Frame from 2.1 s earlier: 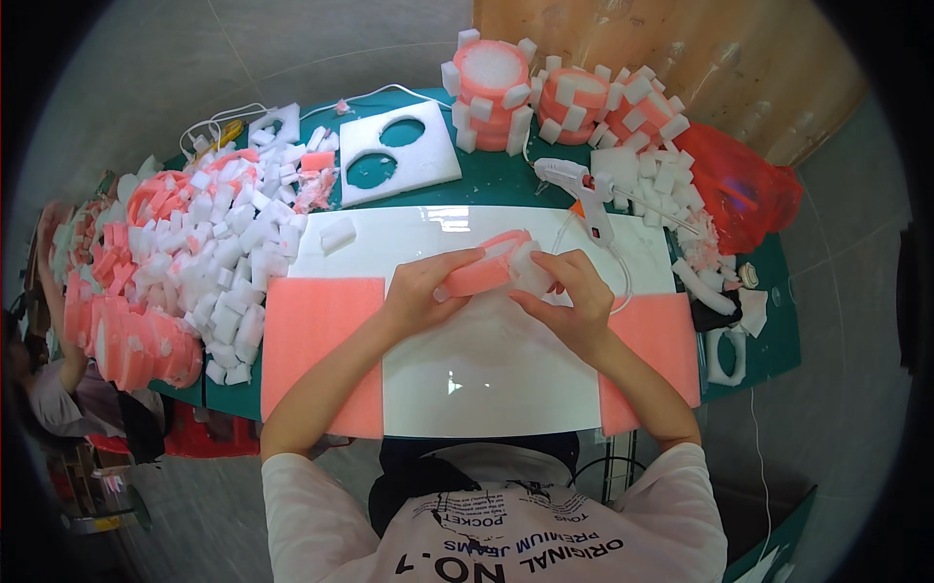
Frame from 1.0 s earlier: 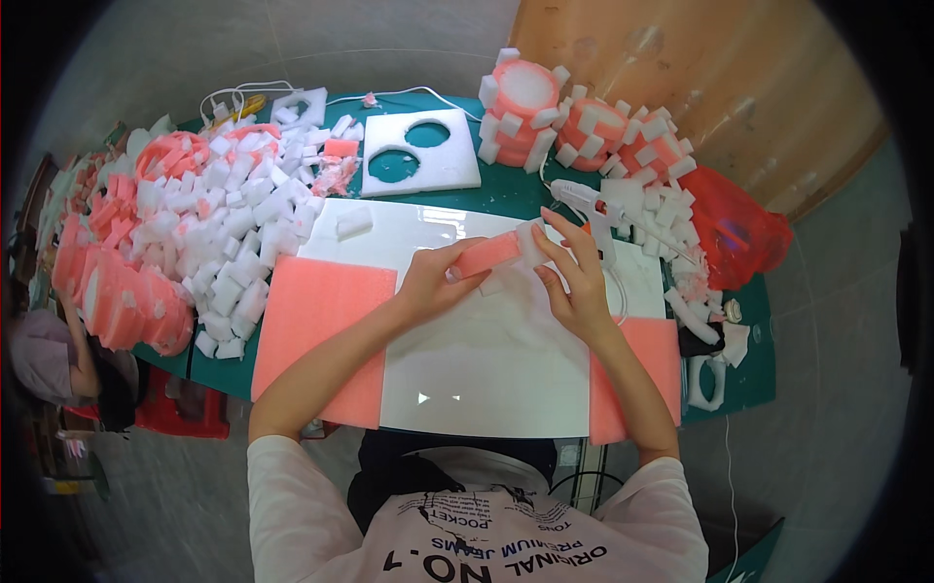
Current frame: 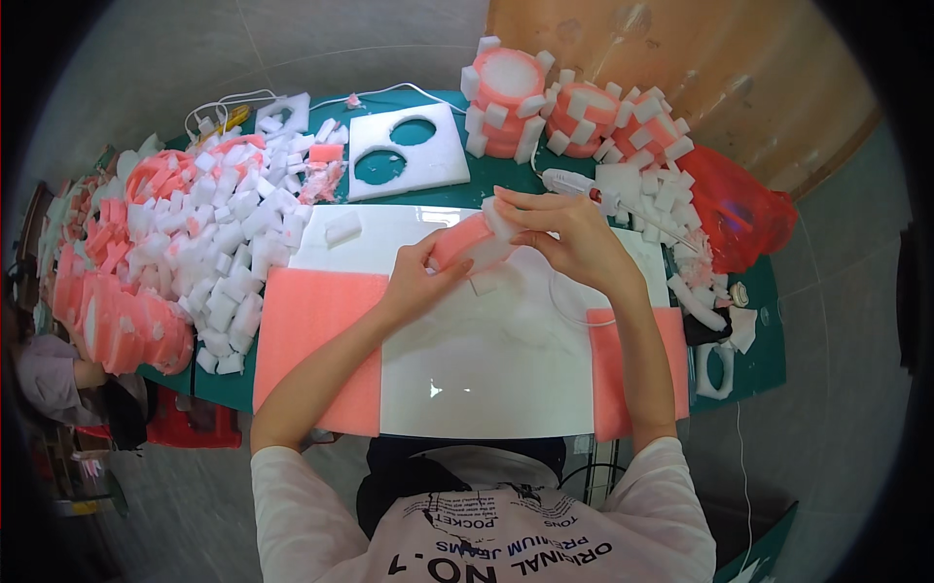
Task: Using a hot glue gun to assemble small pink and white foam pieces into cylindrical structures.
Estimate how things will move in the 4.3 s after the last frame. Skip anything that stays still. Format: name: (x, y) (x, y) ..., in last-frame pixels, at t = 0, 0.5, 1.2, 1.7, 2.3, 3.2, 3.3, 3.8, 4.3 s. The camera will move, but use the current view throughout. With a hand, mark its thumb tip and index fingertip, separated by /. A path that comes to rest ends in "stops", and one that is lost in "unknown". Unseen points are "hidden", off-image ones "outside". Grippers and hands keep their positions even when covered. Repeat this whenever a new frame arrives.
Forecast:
right hand: (518, 240)/(500, 204) (518, 246)/(498, 213) (522, 251)/(502, 217) (523, 247)/(506, 220) (521, 251)/(506, 223) (528, 253)/(503, 225) stops

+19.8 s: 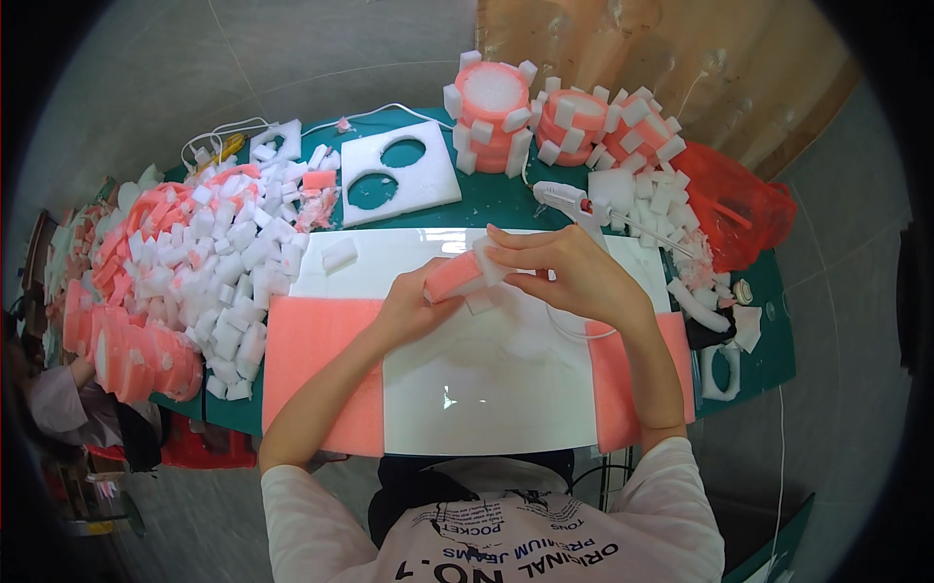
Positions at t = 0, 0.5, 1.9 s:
right hand: (515, 281)/(493, 254) (515, 284)/(493, 254) (557, 503)/(568, 534)

